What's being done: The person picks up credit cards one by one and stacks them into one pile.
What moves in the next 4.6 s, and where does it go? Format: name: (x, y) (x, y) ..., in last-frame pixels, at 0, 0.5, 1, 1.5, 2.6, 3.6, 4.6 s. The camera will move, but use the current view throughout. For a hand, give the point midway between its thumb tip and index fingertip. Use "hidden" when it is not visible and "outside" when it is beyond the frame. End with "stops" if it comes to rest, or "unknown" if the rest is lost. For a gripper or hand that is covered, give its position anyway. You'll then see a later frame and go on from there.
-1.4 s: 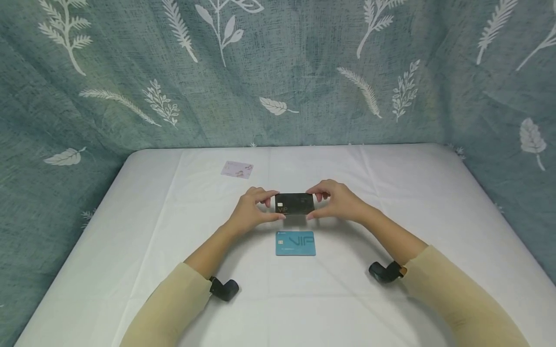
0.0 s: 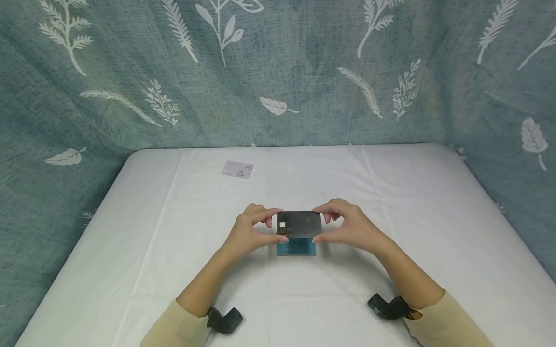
black VIP card: (299, 224) (298, 229) (297, 234) (298, 239) (295, 243) stops
left hand: (290, 224) (291, 230) (291, 235) (290, 240) (288, 243) (289, 243) (286, 234)
right hand: (319, 226) (318, 231) (317, 236) (316, 239) unknown

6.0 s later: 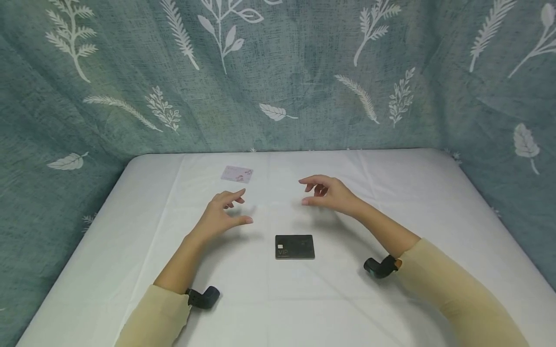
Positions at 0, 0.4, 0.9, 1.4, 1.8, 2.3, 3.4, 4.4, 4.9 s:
left hand: (257, 204) (247, 195) (236, 180) (231, 173) (232, 175) (236, 178) (237, 180) stops
right hand: (307, 192) (297, 184) (284, 175) (273, 167) (269, 168) (262, 176) stops

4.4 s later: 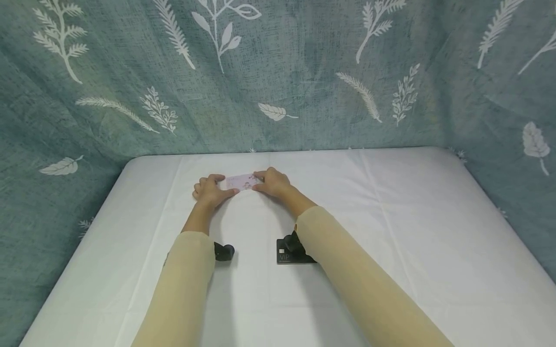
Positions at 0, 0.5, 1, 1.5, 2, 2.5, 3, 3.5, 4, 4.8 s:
pink patterned card: (242, 182) (242, 183) (242, 182) (242, 182) (243, 182) (244, 187) (247, 193) (253, 192) (259, 190) (272, 202)
left hand: (238, 183) (238, 183) (239, 183) (238, 182) (240, 182) (243, 187) (246, 193) (251, 192) (256, 191) (266, 203)
right hand: (260, 180) (261, 180) (261, 180) (262, 180) (261, 182) (262, 188) (265, 193) (271, 192) (278, 191) (291, 202)

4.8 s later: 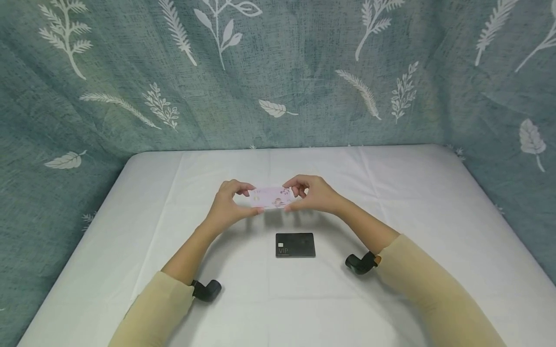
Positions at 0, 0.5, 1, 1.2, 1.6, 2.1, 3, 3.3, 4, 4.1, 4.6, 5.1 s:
pink patterned card: (272, 198) (281, 211) (289, 220) (292, 223) (295, 235) (295, 238) (295, 244) (295, 245) (295, 244) (295, 244) (295, 245) hidden
left hand: (266, 199) (275, 213) (283, 222) (286, 225) (289, 235) (289, 239) (289, 246) stops
right hand: (290, 198) (301, 212) (309, 221) (312, 225) (315, 236) (315, 240) (314, 244) stops

